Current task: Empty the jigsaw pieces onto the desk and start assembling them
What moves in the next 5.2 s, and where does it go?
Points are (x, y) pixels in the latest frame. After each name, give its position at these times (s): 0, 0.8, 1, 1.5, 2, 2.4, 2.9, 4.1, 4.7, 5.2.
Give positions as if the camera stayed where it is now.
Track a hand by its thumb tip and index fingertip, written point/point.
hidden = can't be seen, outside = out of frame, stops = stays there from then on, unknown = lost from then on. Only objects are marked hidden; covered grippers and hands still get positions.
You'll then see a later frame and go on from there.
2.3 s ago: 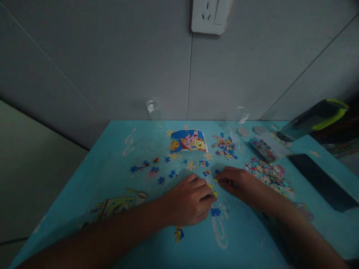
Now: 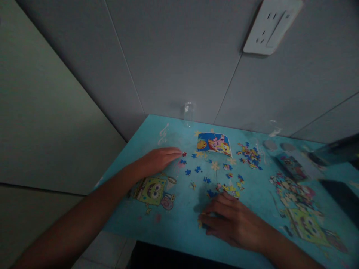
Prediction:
blue and yellow puzzle piece: (201, 223) (204, 214) stops
left hand: (173, 158)/(183, 155) (170, 158)/(178, 156) (172, 158)/(179, 157) (172, 159)/(179, 157) (175, 163)/(183, 163) (177, 167)/(184, 165) stops
right hand: (212, 229)/(203, 221) (225, 195)/(217, 188) (226, 193)/(217, 187) (232, 185)/(225, 180) (229, 192)/(225, 187) (235, 189)/(232, 189) (246, 178)/(243, 179) (235, 191)/(234, 188) (249, 178)/(247, 179) (251, 182)/(247, 183)

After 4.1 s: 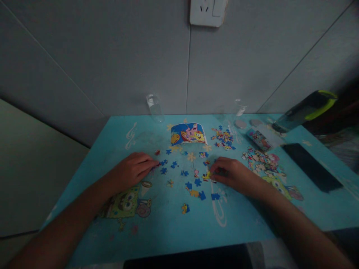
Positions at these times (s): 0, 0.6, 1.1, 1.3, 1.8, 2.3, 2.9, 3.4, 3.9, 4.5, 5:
orange-yellow puzzle piece: (194, 194) (194, 194) (194, 194) (194, 194) (194, 194) (194, 194) (194, 193) (195, 195) (194, 194) (197, 187) (199, 181)
red puzzle piece: (158, 152) (158, 152) (158, 152) (158, 152) (158, 153) hidden hidden hidden (158, 166) (156, 168) (155, 170)
small yellow puzzle piece: hidden (218, 162) (221, 166) hidden hidden hidden (225, 168) stops
right hand: (213, 177)/(211, 174) (224, 161)/(222, 162) (226, 164)/(224, 166) (228, 165)/(225, 166) (223, 164)/(220, 163) (220, 160)/(216, 156) (197, 199)/(194, 196) (199, 197)/(195, 197) (199, 199)/(194, 196) (199, 198)/(197, 199) (202, 184)/(198, 182)

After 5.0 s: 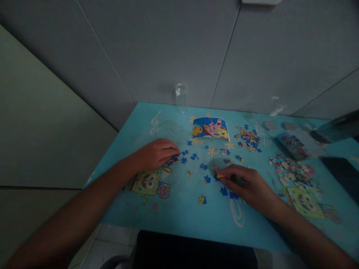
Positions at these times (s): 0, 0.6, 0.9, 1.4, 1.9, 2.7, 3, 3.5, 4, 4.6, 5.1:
orange-yellow puzzle piece: (219, 177) (218, 176) (218, 174) (217, 174) (202, 192) (198, 189) stops
blue and yellow puzzle piece: (202, 200) (202, 200) (199, 197) (195, 193) (191, 189) stops
left hand: (173, 156)/(181, 155) (185, 176)/(195, 174) (196, 205)/(204, 208) (195, 204)/(199, 206) (189, 191)/(192, 186) (192, 193)/(189, 188) (192, 193)/(190, 188) (190, 191)/(191, 187) (184, 179)/(183, 181) stops
right hand: (223, 180)/(218, 177) (224, 179)/(215, 173) (222, 178)/(215, 170) (221, 178)/(215, 170) (209, 194)/(199, 192) (206, 190)/(198, 189) (204, 188)/(199, 189) (211, 185)/(204, 181) stops

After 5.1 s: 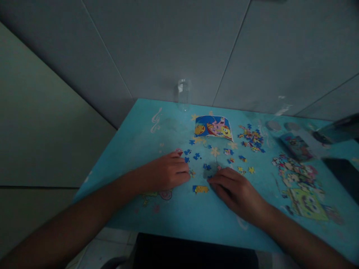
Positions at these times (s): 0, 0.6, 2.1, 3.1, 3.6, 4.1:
orange-yellow puzzle piece: (204, 190) (204, 190) (201, 190) (201, 192) (200, 199) (199, 207)
blue and yellow puzzle piece: (196, 189) (196, 189) (196, 189) (196, 192) (192, 193) (188, 195)
left hand: (186, 177)/(183, 179) (185, 179)/(183, 181) (172, 151)/(172, 151) (199, 197)/(201, 190) (193, 197)/(194, 193) (183, 166)/(186, 163)
right hand: (215, 187)/(208, 184) (214, 188)/(206, 186) (209, 194)/(205, 190) (207, 195)/(205, 194) (208, 208)/(206, 209) (207, 209)/(202, 207)

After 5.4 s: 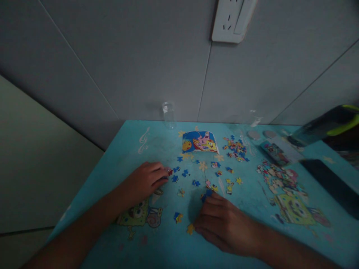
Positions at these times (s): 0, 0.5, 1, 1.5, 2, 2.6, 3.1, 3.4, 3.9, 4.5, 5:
left hand: (167, 180)/(171, 177) (166, 180)/(172, 175) (166, 179)/(172, 176) (165, 179)/(172, 176) (166, 179)/(172, 176) (166, 180)/(173, 176) (167, 181)/(173, 178) (167, 182)/(173, 179) (161, 174)/(167, 171) (163, 172)/(167, 167) (172, 177)/(171, 173)
right hand: (199, 230)/(201, 232) (200, 232)/(201, 233) (200, 233)/(200, 233) (205, 223)/(202, 223) (232, 171)/(226, 166) (230, 171)/(229, 169) (229, 174)/(225, 174) (223, 183)/(217, 180) (224, 187)/(218, 185) (220, 211)/(218, 213) (216, 204)/(212, 204)

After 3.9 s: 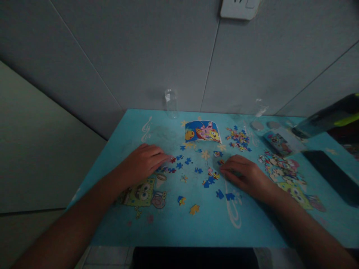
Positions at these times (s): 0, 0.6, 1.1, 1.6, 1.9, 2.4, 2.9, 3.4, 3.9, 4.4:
red puzzle piece: (173, 160) (173, 160) (172, 162) hidden hidden hidden (189, 188) stops
pink puzzle piece: (210, 171) (210, 171) (210, 171) (210, 171) (211, 172) (204, 183) stops
left hand: (165, 161)/(170, 159) (166, 159)/(170, 156) (175, 164)/(174, 161) (176, 167)/(184, 160) (182, 179)/(187, 174) (187, 192)/(196, 190) (178, 175)/(185, 174) (171, 165)/(176, 163) stops
right hand: (226, 174)/(220, 172) (221, 195)/(219, 197) (217, 189)/(213, 190) (219, 186)/(215, 187) (218, 189)/(209, 178) (214, 196)/(202, 189) (215, 195)/(205, 189) stops

